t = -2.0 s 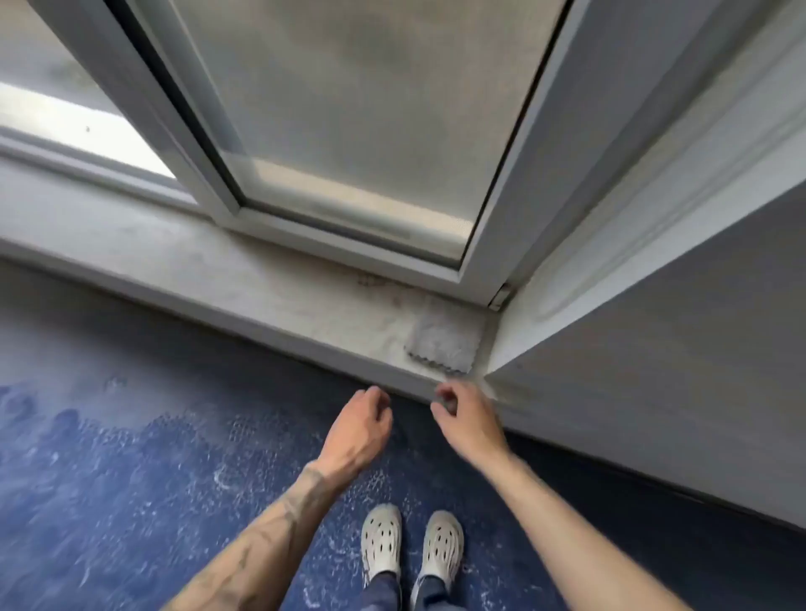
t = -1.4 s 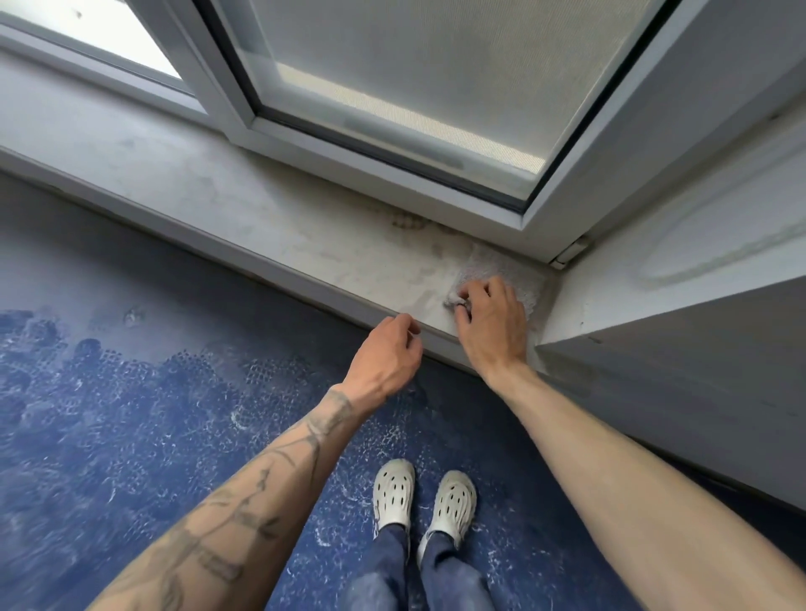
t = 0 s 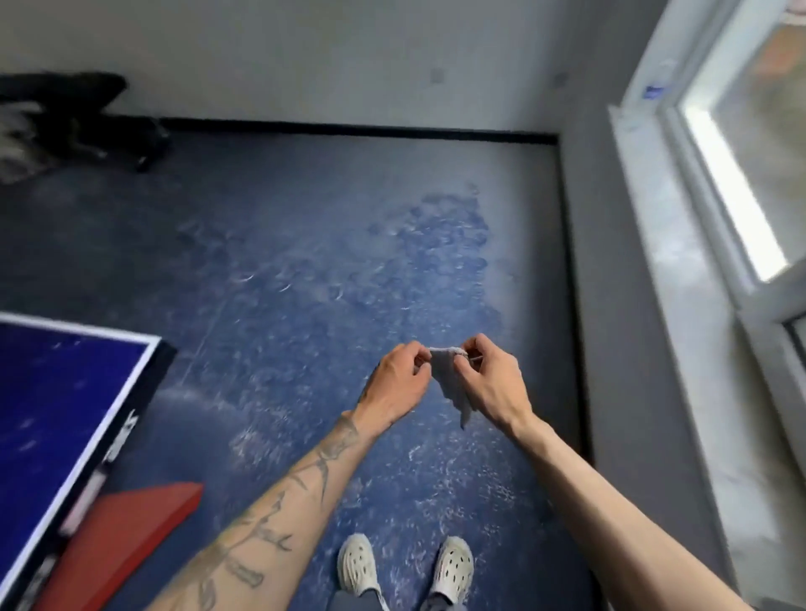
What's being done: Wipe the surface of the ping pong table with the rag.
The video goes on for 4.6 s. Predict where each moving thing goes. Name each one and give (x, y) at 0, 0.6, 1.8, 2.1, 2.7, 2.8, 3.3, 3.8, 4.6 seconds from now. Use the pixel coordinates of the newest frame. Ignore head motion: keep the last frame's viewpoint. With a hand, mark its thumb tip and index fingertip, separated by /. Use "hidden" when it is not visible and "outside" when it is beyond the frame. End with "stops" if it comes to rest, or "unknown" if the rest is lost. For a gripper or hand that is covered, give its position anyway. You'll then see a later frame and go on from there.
light gray rag with zigzag edges: (451, 378) (111, 437) outside outside outside outside outside outside outside
left hand: (424, 366)/(426, 361) (107, 431)/(114, 423) outside outside outside outside outside outside outside
right hand: (456, 357)/(461, 363) (131, 396)/(143, 397) outside outside outside outside outside outside outside

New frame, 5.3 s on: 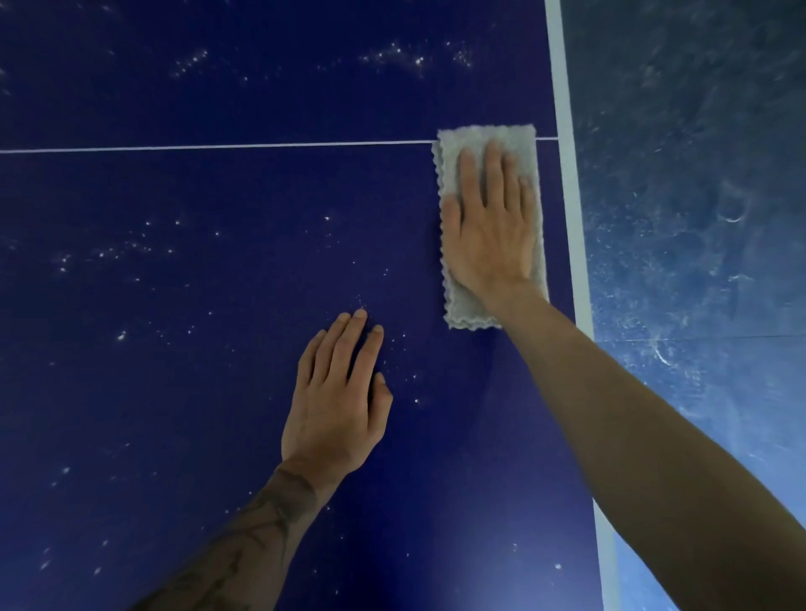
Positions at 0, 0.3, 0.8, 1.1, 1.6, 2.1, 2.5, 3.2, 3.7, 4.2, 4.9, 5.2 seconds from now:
light gray rag with zigzag edges: (491, 227) (505, 251) (511, 232) (478, 270) (519, 266) (535, 282) (539, 320) (449, 395) (474, 398) (530, 412) (444, 455) (535, 442)
left hand: (371, 370)/(368, 327) (373, 371)/(367, 328) (372, 369)/(368, 327) (372, 369)/(367, 328) (372, 367)/(368, 326) (372, 369)/(365, 327) (370, 369)/(365, 328) (308, 431)/(290, 381) (307, 427)/(290, 379) (305, 429)/(291, 381) (308, 439)/(293, 393) (319, 505)/(304, 453)
right hand: (452, 193)/(477, 145) (467, 225)/(478, 174) (477, 199)/(495, 151) (433, 249)/(437, 198) (481, 237)/(493, 186) (500, 246)/(526, 198) (509, 285)/(533, 236) (405, 381)/(407, 321) (431, 375)/(439, 317) (495, 378)/(512, 323) (405, 432)/(420, 373) (506, 404)/(538, 354)

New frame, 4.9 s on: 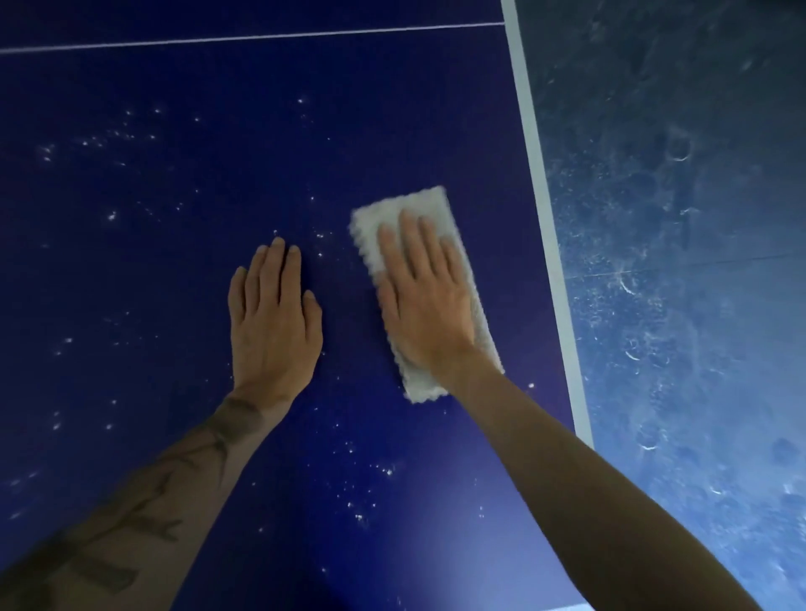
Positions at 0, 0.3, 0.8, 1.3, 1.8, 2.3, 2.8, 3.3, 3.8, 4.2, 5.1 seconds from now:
light gray rag with zigzag edges: (424, 294) (504, 276) (471, 282) (468, 307) (468, 344) (471, 406) (497, 439) (511, 454) (515, 481) (475, 496) (440, 538)
left hand: (300, 291)/(283, 252) (315, 350)/(298, 309) (314, 349)/(298, 309) (313, 349)/(298, 307) (314, 350)/(300, 308) (323, 420)/(310, 372) (322, 431)/(309, 382) (321, 431)/(309, 383) (322, 433)/(309, 385) (320, 430)/(310, 384) (288, 491)/(275, 442)
right hand: (388, 272)/(397, 222) (475, 243)/(500, 199) (437, 247)/(461, 202) (435, 276)/(458, 229) (434, 317)/(444, 268) (433, 387)/(436, 331) (455, 422)/(452, 368) (471, 432)/(470, 380) (471, 458)/(475, 401) (432, 472)/(438, 415) (396, 517)/(401, 457)

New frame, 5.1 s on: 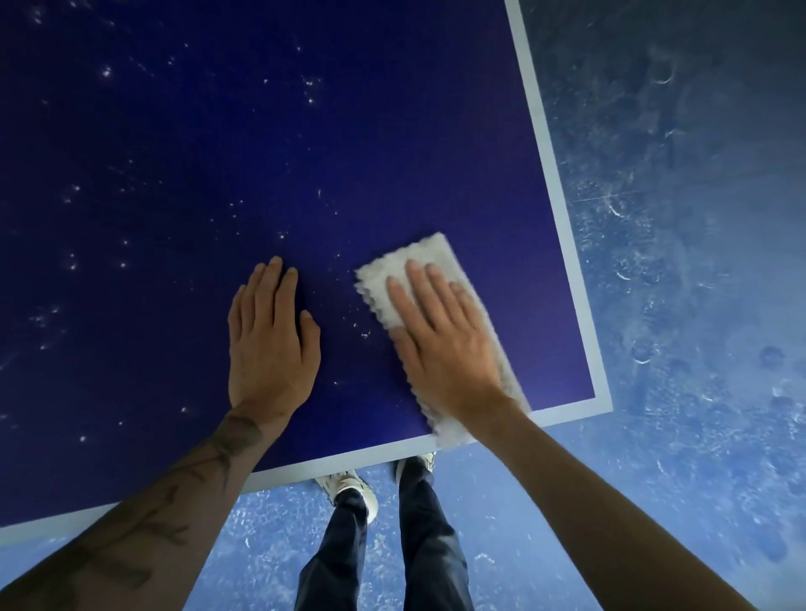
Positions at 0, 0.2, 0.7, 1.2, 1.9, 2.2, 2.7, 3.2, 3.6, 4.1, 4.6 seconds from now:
light gray rag with zigzag edges: (441, 340) (524, 292) (551, 314) (520, 348) (381, 376) (332, 331) (281, 327) (291, 296) (299, 232) (281, 212) (304, 191)
left hand: (298, 311)/(282, 271) (296, 310)/(282, 271) (298, 312)/(285, 272) (298, 312)/(286, 273) (207, 302)/(197, 260) (181, 282)/(166, 241) (177, 282)/(164, 241) (179, 283)/(165, 241) (167, 221)/(149, 179) (176, 168)/(155, 127) (173, 168)/(158, 130)
right hand: (400, 324)/(400, 274) (499, 259)/(520, 217) (530, 279)/(555, 238) (491, 315)/(522, 270) (339, 358)/(349, 304) (298, 304)/(322, 254) (247, 302)/(263, 250) (254, 273)/(264, 223) (258, 208)/(273, 159) (242, 193)/(245, 145) (267, 176)/(267, 128)

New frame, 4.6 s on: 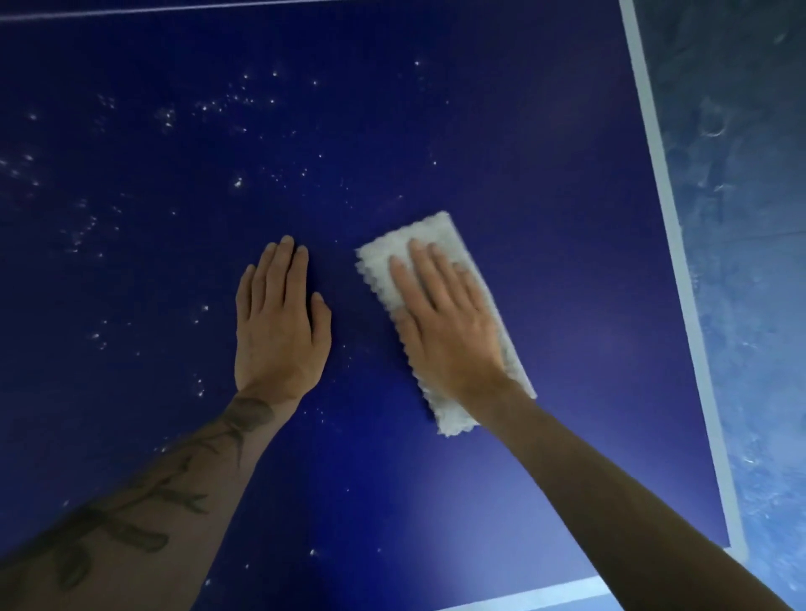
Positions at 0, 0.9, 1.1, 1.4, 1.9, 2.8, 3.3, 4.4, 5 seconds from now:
light gray rag with zigzag edges: (445, 322) (415, 254) (478, 203) (413, 216) (400, 170) (354, 157) (356, 157) (319, 81) (256, 146)
left hand: (309, 292)/(292, 248) (309, 293)/(291, 250) (309, 293)/(292, 251) (307, 293)/(291, 250) (306, 293)/(291, 252) (306, 294)/(293, 252) (286, 289)/(273, 246) (205, 267)/(180, 227) (204, 268)/(178, 226)
right hand: (407, 305)/(406, 253) (376, 241)/(375, 188) (445, 175)/(459, 128) (375, 206)/(369, 156) (361, 159)/(353, 110) (315, 140)/(311, 91) (314, 136)/(316, 86) (276, 48)/outside (208, 134)/(200, 84)

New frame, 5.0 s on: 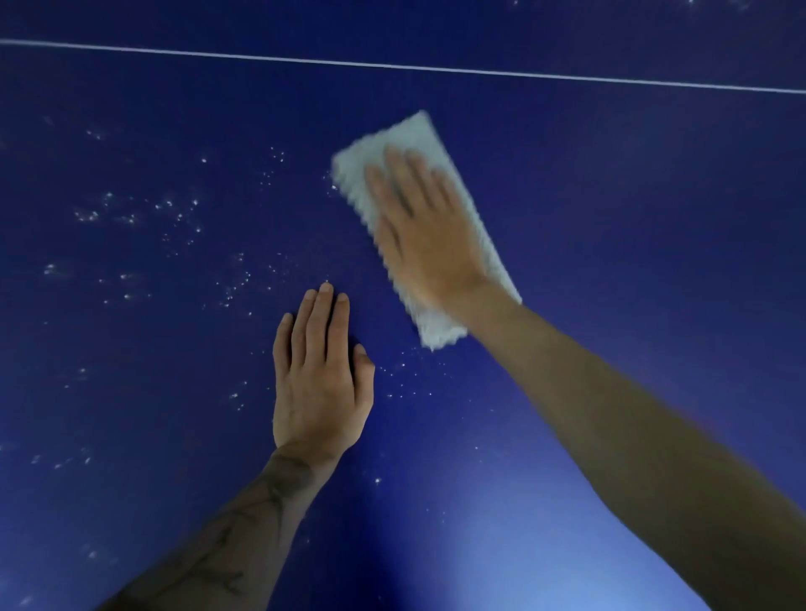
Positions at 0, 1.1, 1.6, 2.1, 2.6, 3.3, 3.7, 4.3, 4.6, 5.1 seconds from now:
light gray rag with zigzag edges: (424, 229) (501, 333) (501, 343) (502, 349) (480, 368) (401, 463) (406, 460) (389, 559) (434, 505) (416, 553)
left hand: (348, 343)/(329, 296) (345, 343)/(329, 298) (317, 411)/(297, 364) (312, 416)/(296, 370) (311, 417)/(295, 370) (307, 421)/(296, 371) (284, 470)/(269, 415) (266, 531)/(248, 477) stops
right hand: (384, 215)/(382, 158) (468, 304)/(476, 249) (471, 309)/(488, 255) (474, 314)/(493, 261) (453, 333)/(473, 281) (365, 437)/(379, 378) (369, 435)/(393, 373) (344, 546)/(345, 483) (398, 480)/(422, 416) (381, 524)/(406, 462)

